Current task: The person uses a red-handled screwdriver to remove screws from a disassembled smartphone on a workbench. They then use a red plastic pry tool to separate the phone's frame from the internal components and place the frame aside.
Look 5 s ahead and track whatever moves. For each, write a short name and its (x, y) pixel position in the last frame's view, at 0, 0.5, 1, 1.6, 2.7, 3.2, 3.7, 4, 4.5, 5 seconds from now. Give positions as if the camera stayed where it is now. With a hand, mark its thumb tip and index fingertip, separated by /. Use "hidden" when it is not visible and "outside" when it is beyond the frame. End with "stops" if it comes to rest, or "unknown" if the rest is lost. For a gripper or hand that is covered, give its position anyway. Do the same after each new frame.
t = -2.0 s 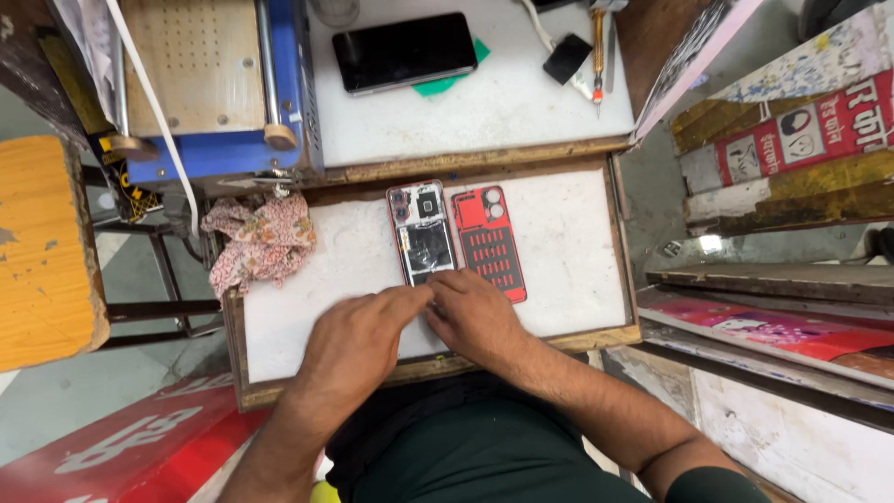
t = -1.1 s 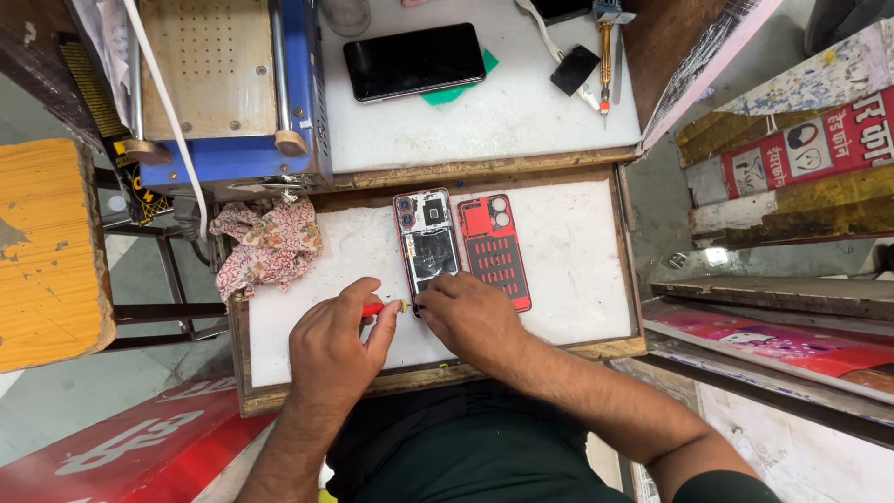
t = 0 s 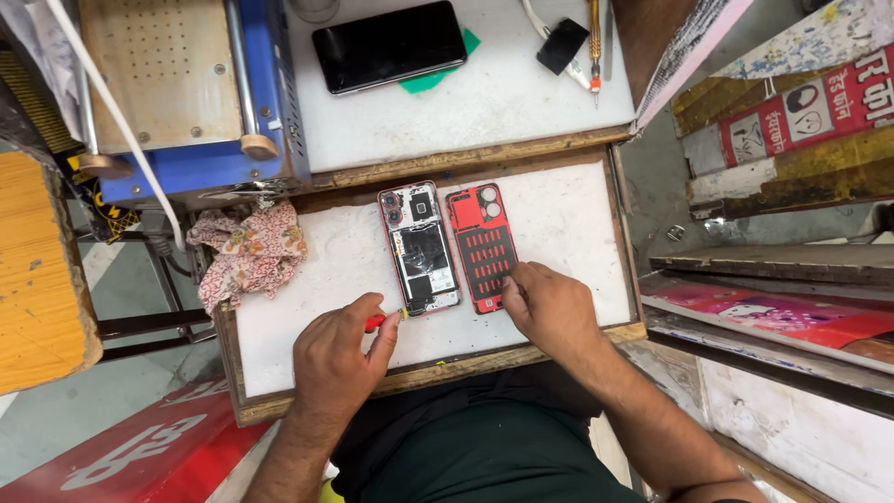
red-handled screwdriver: (377, 320) (383, 321) (386, 320) hidden hidden hidden hidden (376, 322) (354, 320) (343, 319)
left hand: (395, 318)/(375, 298) (400, 319)/(382, 295) (398, 320)/(386, 296) (415, 324)/(408, 308) (409, 322)/(396, 304) (415, 325)/(401, 302) (403, 329)/(406, 301) (396, 316)/(370, 296) (374, 311)/(342, 292) (365, 310)/(332, 292)
right hand: (508, 283)/(516, 286) (470, 282)/(470, 267) (477, 280)/(471, 269) (504, 274)/(503, 263) (431, 323)/(426, 310) (429, 320)/(422, 305) (429, 319)/(417, 301) (425, 323)/(414, 302) stops

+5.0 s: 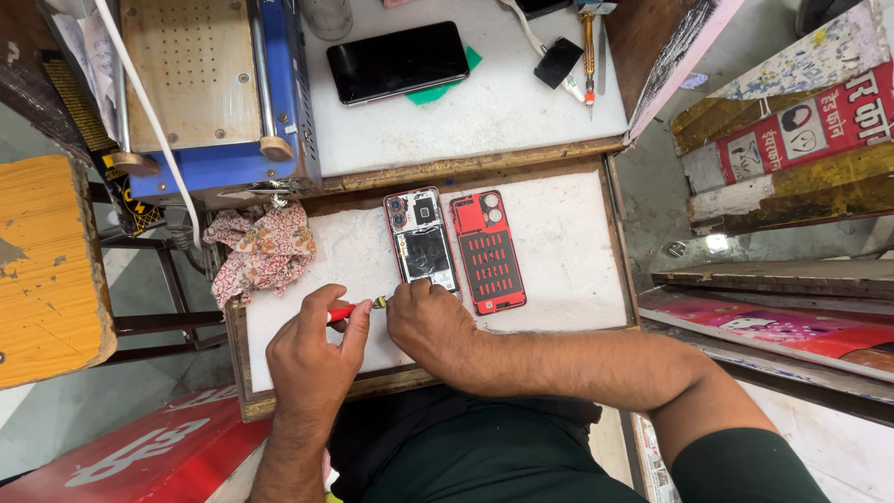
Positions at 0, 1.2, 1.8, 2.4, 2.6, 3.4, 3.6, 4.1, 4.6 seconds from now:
red-framed smartphone with cracked screen: hidden (422, 250) (422, 250) (426, 255) (435, 260) (434, 259) (432, 258) (479, 286) (497, 285)
red-handled screwdriver: (348, 312) (385, 287) (405, 282) (394, 278) (400, 288) (376, 252) stops
left hand: (369, 306)/(338, 287) (429, 311)/(411, 299) (455, 308)/(424, 283) (452, 305)/(412, 269) (443, 308)/(418, 283) (465, 318)/(450, 271) (444, 317)/(422, 273) (435, 333)/(464, 291) (479, 349)/(488, 295)
right hand: (420, 324)/(417, 309) (529, 247)/(518, 245) (534, 239)/(524, 236) (533, 239)/(523, 234) (534, 239)/(525, 234) (538, 237)/(527, 232) (528, 234)/(518, 228) (517, 249)/(523, 212) (518, 266)/(530, 204)

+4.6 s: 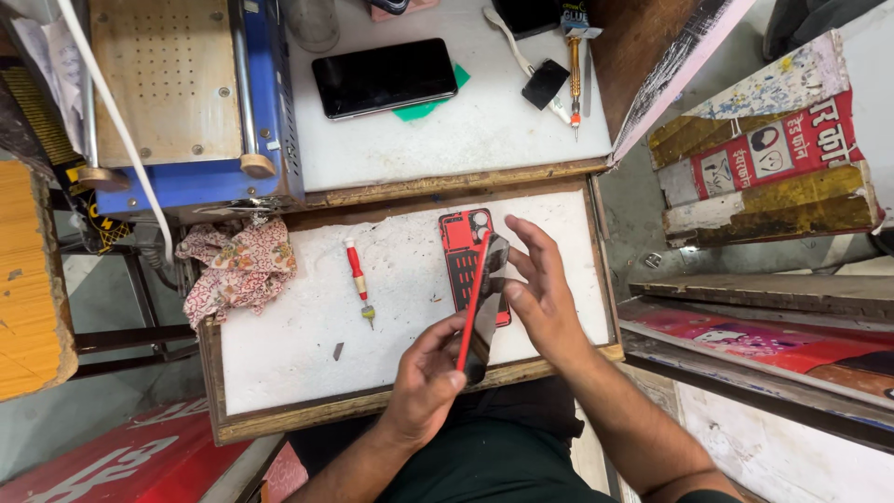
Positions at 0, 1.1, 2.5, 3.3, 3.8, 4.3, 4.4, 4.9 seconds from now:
red-framed smartphone with cracked screen: (481, 307) (479, 293) (466, 298) (476, 273) (480, 270) (483, 260) (483, 259) (466, 301)
red-handled screwdriver: (359, 279) (298, 267) (303, 279) stops
left hand: (462, 373)/(471, 316) (307, 293)/(285, 260) (198, 233)/(187, 241) (473, 282)/(473, 258) (475, 283)/(475, 257) (480, 284)/(480, 263) (482, 285)/(481, 263) (474, 275)/(482, 259)
right hand: (501, 289)/(514, 227) (489, 277)/(495, 228) (482, 287)/(485, 234) (492, 273)/(486, 232) (492, 276)/(485, 234) (489, 272)/(487, 235) (488, 270)/(487, 235) (493, 276)/(489, 237)

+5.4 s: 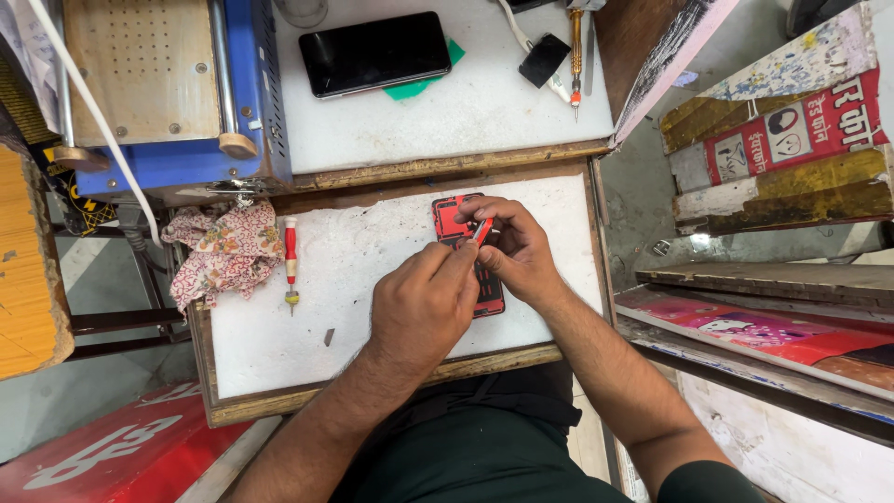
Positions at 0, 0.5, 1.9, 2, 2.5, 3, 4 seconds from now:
red-framed smartphone with cracked screen: (478, 240) (456, 283) (445, 276) (444, 273) (452, 269) (453, 268) (459, 285)
left hand: (470, 267)/(470, 246) (461, 258)/(468, 240) (221, 201)/(213, 200) (308, 217)/(305, 208) (452, 227)/(449, 223) (455, 215)/(449, 211) (467, 233)/(462, 231)
right hand: (483, 254)/(480, 216) (485, 254)/(481, 216) (478, 243)/(477, 211) (479, 237)/(478, 209) (477, 234)/(477, 209) (475, 226)/(477, 209) (485, 240)/(485, 224)

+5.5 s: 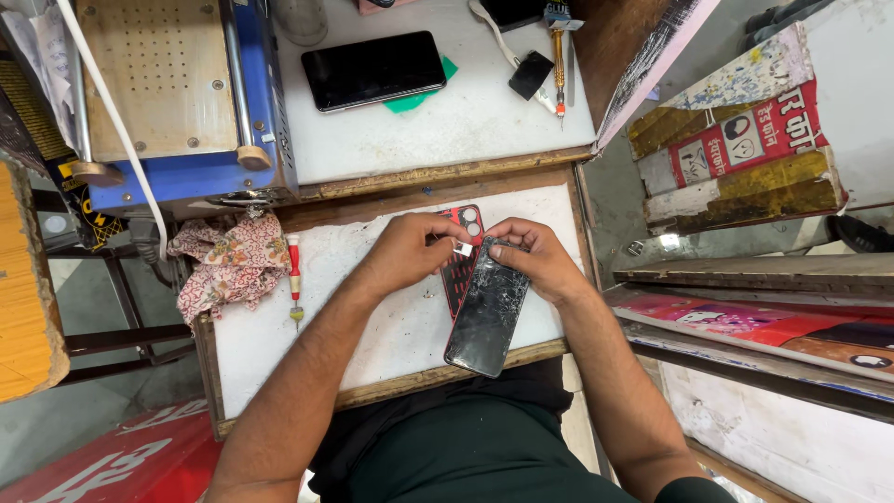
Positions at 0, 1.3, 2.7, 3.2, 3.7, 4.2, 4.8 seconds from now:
red-framed smartphone with cracked screen: (489, 310) (414, 219) (403, 232) (400, 232) (400, 232) (411, 231) (419, 238)
left hand: (454, 245)/(469, 242) (407, 198)/(377, 134) (413, 224)/(382, 167) (410, 221)/(376, 165) (410, 219)/(376, 164) (422, 236)/(388, 167) (440, 265)/(409, 178)
right hand: (489, 249)/(482, 238) (459, 283)/(455, 257) (438, 283)/(428, 257) (437, 281)/(427, 254) (434, 274)/(427, 250) (443, 245)/(435, 216) (440, 232)/(433, 202)

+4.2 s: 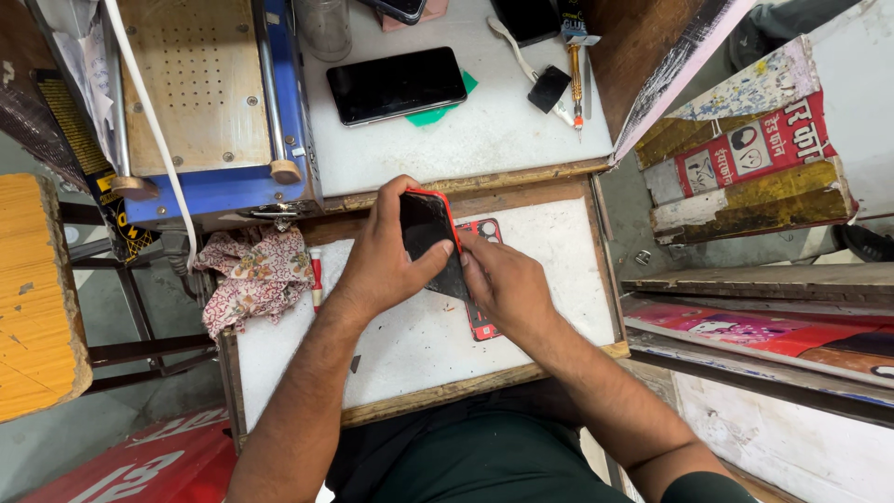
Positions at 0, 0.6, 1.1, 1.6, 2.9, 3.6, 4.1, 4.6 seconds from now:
red-framed smartphone with cracked screen: (433, 245) (442, 252) (458, 256) (469, 258) (476, 276) (442, 250) (428, 245) (432, 257)
left hand: (444, 249)/(411, 181) (462, 278)/(433, 192) (469, 292)/(459, 216) (472, 292)/(482, 237) (481, 306)/(502, 243) (428, 229)/(402, 180) (430, 225)/(397, 179) (447, 248)/(415, 191)
right hand: (465, 258)/(457, 230) (464, 246)/(457, 216) (489, 261)/(478, 237) (507, 279)/(490, 253) (524, 286)/(510, 259) (489, 314)/(484, 278) (488, 310)/(473, 276) (483, 308)/(474, 274)

